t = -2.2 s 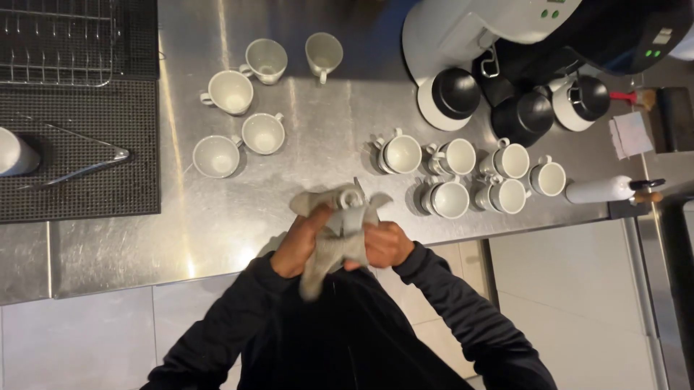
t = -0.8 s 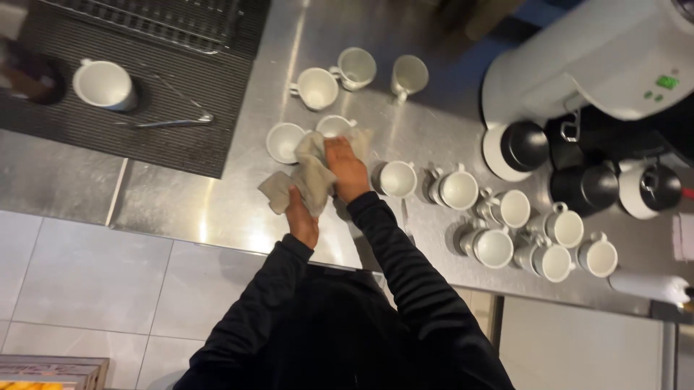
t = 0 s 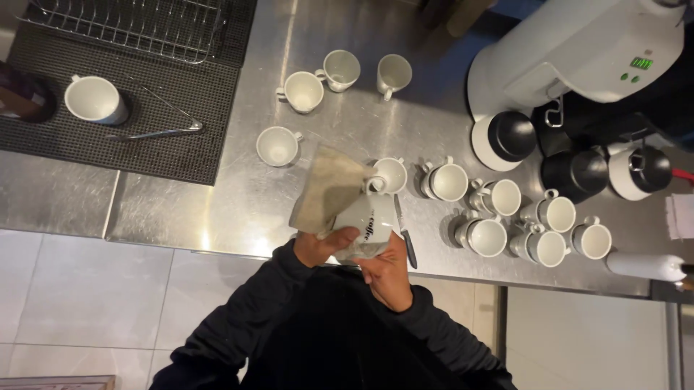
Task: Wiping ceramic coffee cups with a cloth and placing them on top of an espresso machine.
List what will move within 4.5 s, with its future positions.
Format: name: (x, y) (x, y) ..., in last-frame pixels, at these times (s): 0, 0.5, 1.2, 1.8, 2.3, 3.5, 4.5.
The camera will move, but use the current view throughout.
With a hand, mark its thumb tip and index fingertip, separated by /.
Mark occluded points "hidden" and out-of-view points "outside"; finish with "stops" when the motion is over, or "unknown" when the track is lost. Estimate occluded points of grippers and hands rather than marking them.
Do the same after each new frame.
grey cloth: (329, 193) (313, 202) (330, 197) (354, 213) (275, 205) (304, 200) (310, 236)
white ceramic cup: (365, 220) (356, 228) (368, 218) (377, 169) (354, 174) stops
white ceramic cup: (278, 146) (278, 146) (278, 146) (278, 146) (278, 146) (341, 227) (344, 248)
left hand: (354, 234)/(354, 199) (343, 227)/(340, 199) (349, 212)/(350, 200) (343, 205)/(363, 205) (258, 219)/(274, 207) (324, 216)/(324, 195) (318, 234)/(329, 231)
right hand: (350, 255)/(355, 238) (341, 260)/(339, 255) (348, 246)/(348, 235) (372, 203)/(369, 192) (283, 192)/(282, 158) (332, 249)/(332, 236) (334, 270)/(331, 259)

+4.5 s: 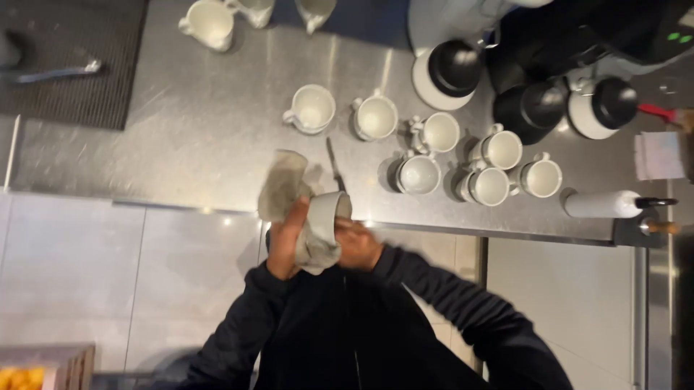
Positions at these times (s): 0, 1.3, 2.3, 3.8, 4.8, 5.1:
grey cloth: (295, 206) (280, 181) (242, 133) (201, 173) (277, 240) (255, 233)
white ceramic cup: (329, 214) (286, 188) hidden (275, 151) stops
white ceramic cup: (209, 24) (209, 24) (243, 59) (214, 145) hidden hidden
left hand: (302, 202)/(315, 200) (282, 185)/(292, 194) (230, 147)/(249, 145) (107, 133)/(150, 133) (271, 203)/(263, 209) (187, 141)/(246, 177)
right hand: (323, 241)/(319, 229) (296, 201)/(299, 196) (261, 97)/(257, 85) (261, 200)/(280, 189) (303, 220)/(310, 201) (309, 218)/(288, 210)

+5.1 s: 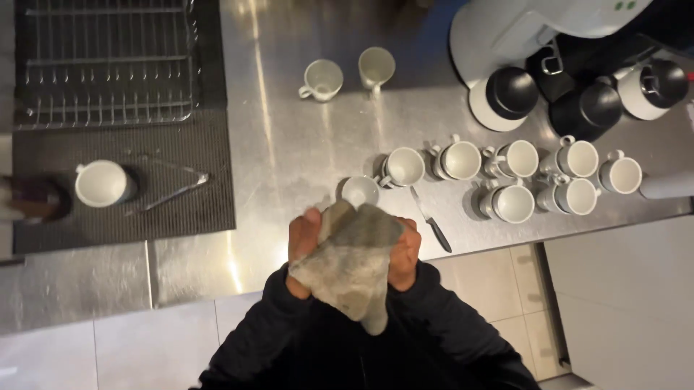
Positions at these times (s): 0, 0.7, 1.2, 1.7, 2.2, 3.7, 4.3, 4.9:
grey cloth: (352, 260) (328, 285) (321, 296) (301, 212) (281, 229) (310, 119) (282, 113) (283, 230)
white ceramic cup: hidden hidden hidden (359, 185) (359, 195) (340, 153) stops
white ceramic cup: (322, 80) (322, 80) (322, 80) (322, 80) (322, 80) (322, 80) (276, 96) hidden
left hand: (291, 194)/(348, 218) (260, 277)/(319, 273) (261, 223)/(331, 242) (249, 211)/(251, 195) (224, 232)/(229, 220) (261, 157)/(272, 159) (264, 147)/(282, 140) (263, 246)/(254, 227)
right hand: (391, 237)/(365, 231) (358, 258)/(365, 255) (363, 299)/(352, 274) (356, 222)/(352, 208) (358, 227)/(348, 208) (359, 47)/(384, 41) (289, 133)/(290, 119) (268, 231)/(304, 232)

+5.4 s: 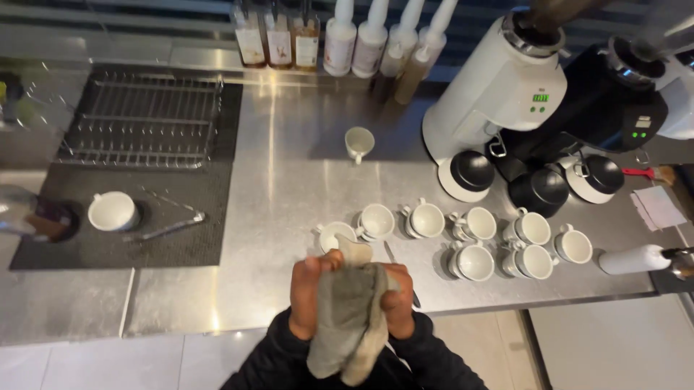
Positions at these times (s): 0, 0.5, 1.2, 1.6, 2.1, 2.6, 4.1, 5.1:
grey cloth: (349, 314) (454, 316) (475, 278) (482, 278) (477, 241) (507, 204) (456, 218) (474, 238)
white ceramic cup: hidden hidden hidden hidden hidden (464, 189) (460, 120) (460, 120)
tall white ceramic cup: (359, 142) (359, 142) (359, 142) (359, 142) (359, 142) (354, 170) (424, 197) (469, 204)
left hand: (304, 270)/(325, 289) (413, 250)/(417, 277) (413, 238)/(426, 268) (430, 257)/(429, 270) (449, 242)/(444, 249) (359, 196)/(345, 198) (410, 236)/(415, 221) (440, 251)/(445, 246)
right hand: (379, 299)/(358, 282) (443, 298)/(437, 284) (473, 246)/(446, 249) (495, 239)/(465, 238) (466, 235)/(456, 261) (455, 222)/(448, 217) (436, 230)/(437, 219) (438, 289)/(433, 260)

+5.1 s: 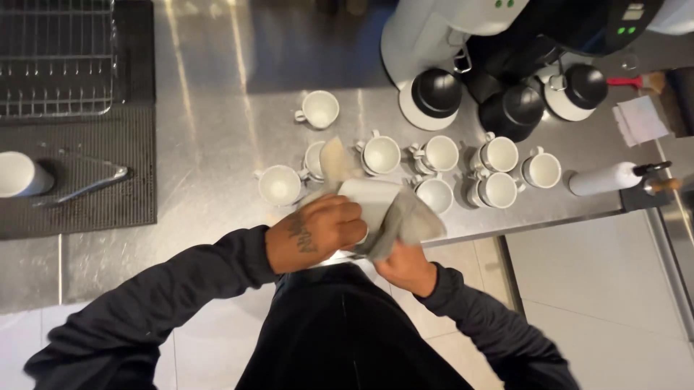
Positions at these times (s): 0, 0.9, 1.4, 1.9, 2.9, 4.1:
grey cloth: (403, 219) (381, 301) (390, 242) (373, 239) (199, 219) (199, 219)
white ceramic cup: (318, 159) (318, 159) (318, 159) (318, 159) (318, 159) (302, 212)
white ceramic cup: (280, 185) (280, 185) (280, 185) (280, 185) (280, 185) (298, 221)
tall white ceramic cup: (367, 206) (384, 231) (369, 252) (349, 257) (300, 203) (334, 226)
left hand: (346, 241)/(349, 238) (355, 265)/(350, 265) (357, 287)/(372, 278) (332, 288)/(339, 275) (275, 227)/(297, 230) (333, 245)/(293, 221)
right hand: (369, 256)/(366, 227) (392, 272)/(383, 246) (399, 274)/(385, 271) (354, 268)/(360, 250) (317, 280)/(305, 260) (326, 258)/(353, 201)

